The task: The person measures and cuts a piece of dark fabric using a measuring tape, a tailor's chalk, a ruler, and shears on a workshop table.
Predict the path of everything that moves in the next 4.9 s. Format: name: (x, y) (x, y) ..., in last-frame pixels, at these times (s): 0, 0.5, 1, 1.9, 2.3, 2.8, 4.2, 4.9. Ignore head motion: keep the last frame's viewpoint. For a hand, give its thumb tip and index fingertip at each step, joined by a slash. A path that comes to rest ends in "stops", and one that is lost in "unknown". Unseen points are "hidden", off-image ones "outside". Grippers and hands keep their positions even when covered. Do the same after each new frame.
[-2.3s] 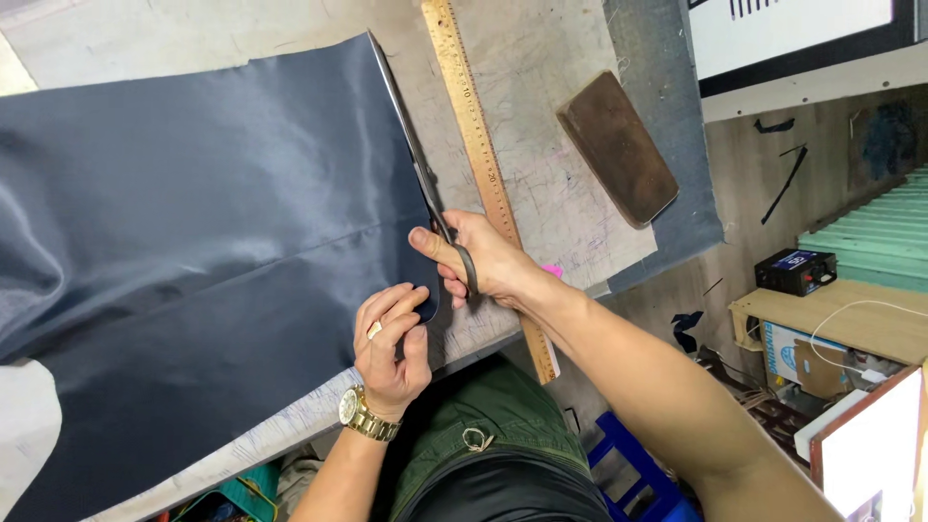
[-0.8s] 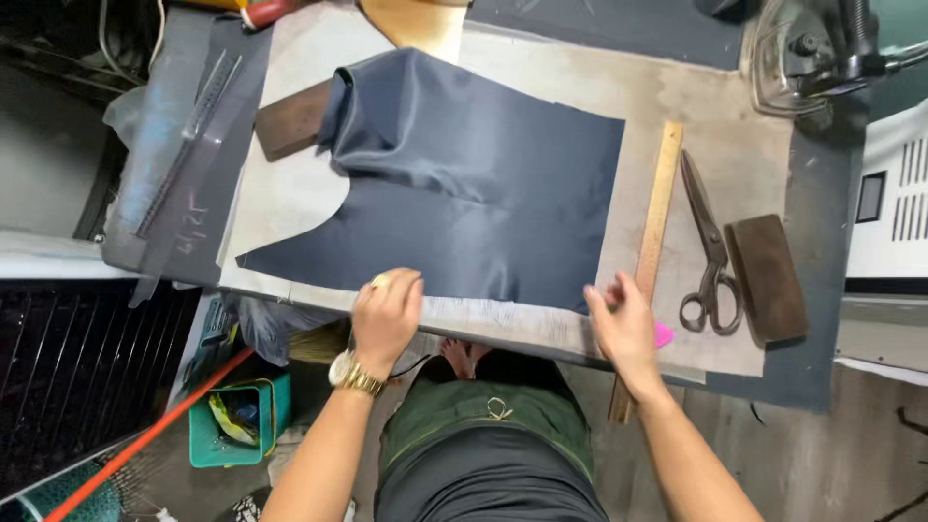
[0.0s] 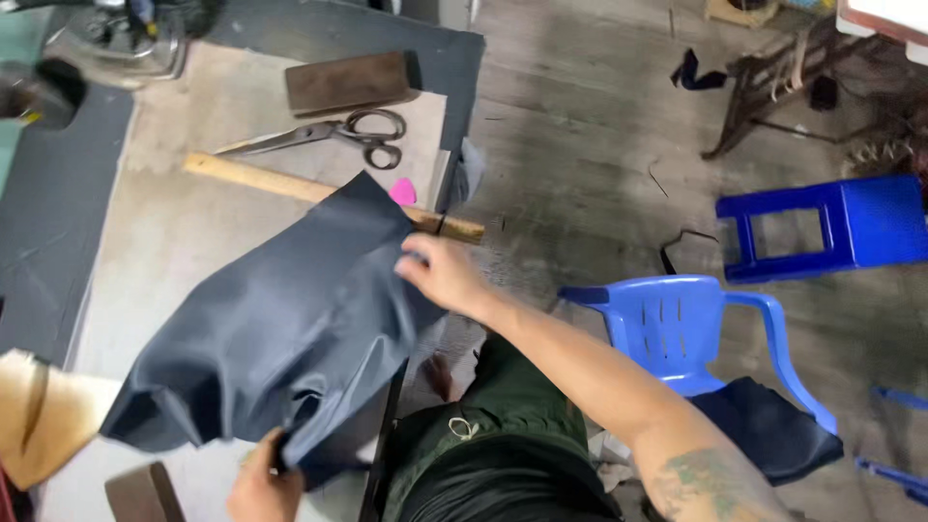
dark navy fabric piece: (276, 341) (299, 382) (266, 501) stops
large metal shears: (322, 135) (322, 135) (320, 155) (131, 256) (74, 400) stops
pink tailor's chalk: (403, 191) (405, 209) outside outside stops
left hand: (287, 468)/(279, 430) (283, 474)/(252, 452) outside outside outside outside outside outside
right hand: (396, 264)/(396, 250) (378, 215)/(377, 194) (274, 193)/(271, 186) (140, 265)/(138, 244) outside outside outside outside

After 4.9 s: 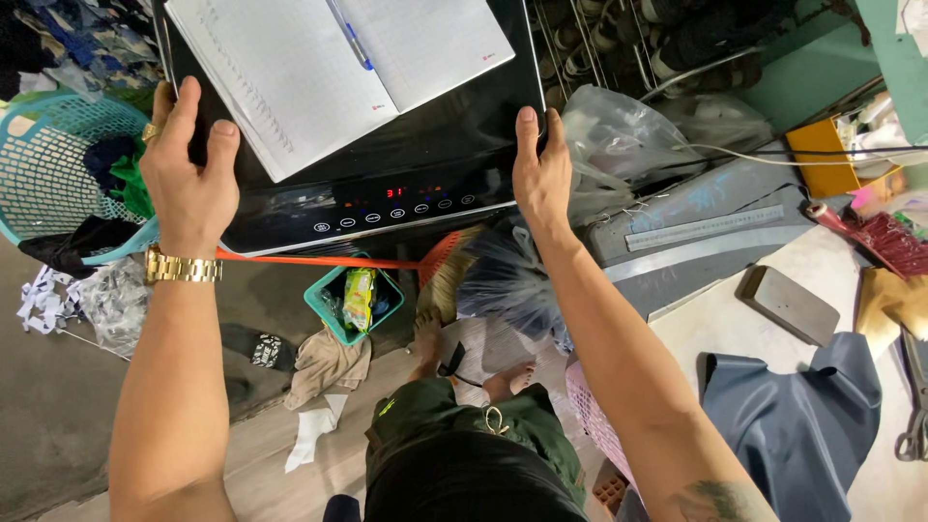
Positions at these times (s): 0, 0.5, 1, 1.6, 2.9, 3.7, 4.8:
dark navy fabric piece: (795, 428) (795, 428) (795, 428) (795, 428) outside outside outside
black and white air cooler: (355, 123) (356, 124) (346, 123) (378, 151) hidden hidden hidden
left hand: (225, 126)/(193, 82) (277, 245)/(279, 240) (427, 226)/(421, 231) (424, 239)/(438, 236) outside outside outside
right hand: (529, 113)/(550, 111) (539, 151)/(556, 138) (506, 290)/(509, 279) (552, 354)/(560, 338) outside outside outside

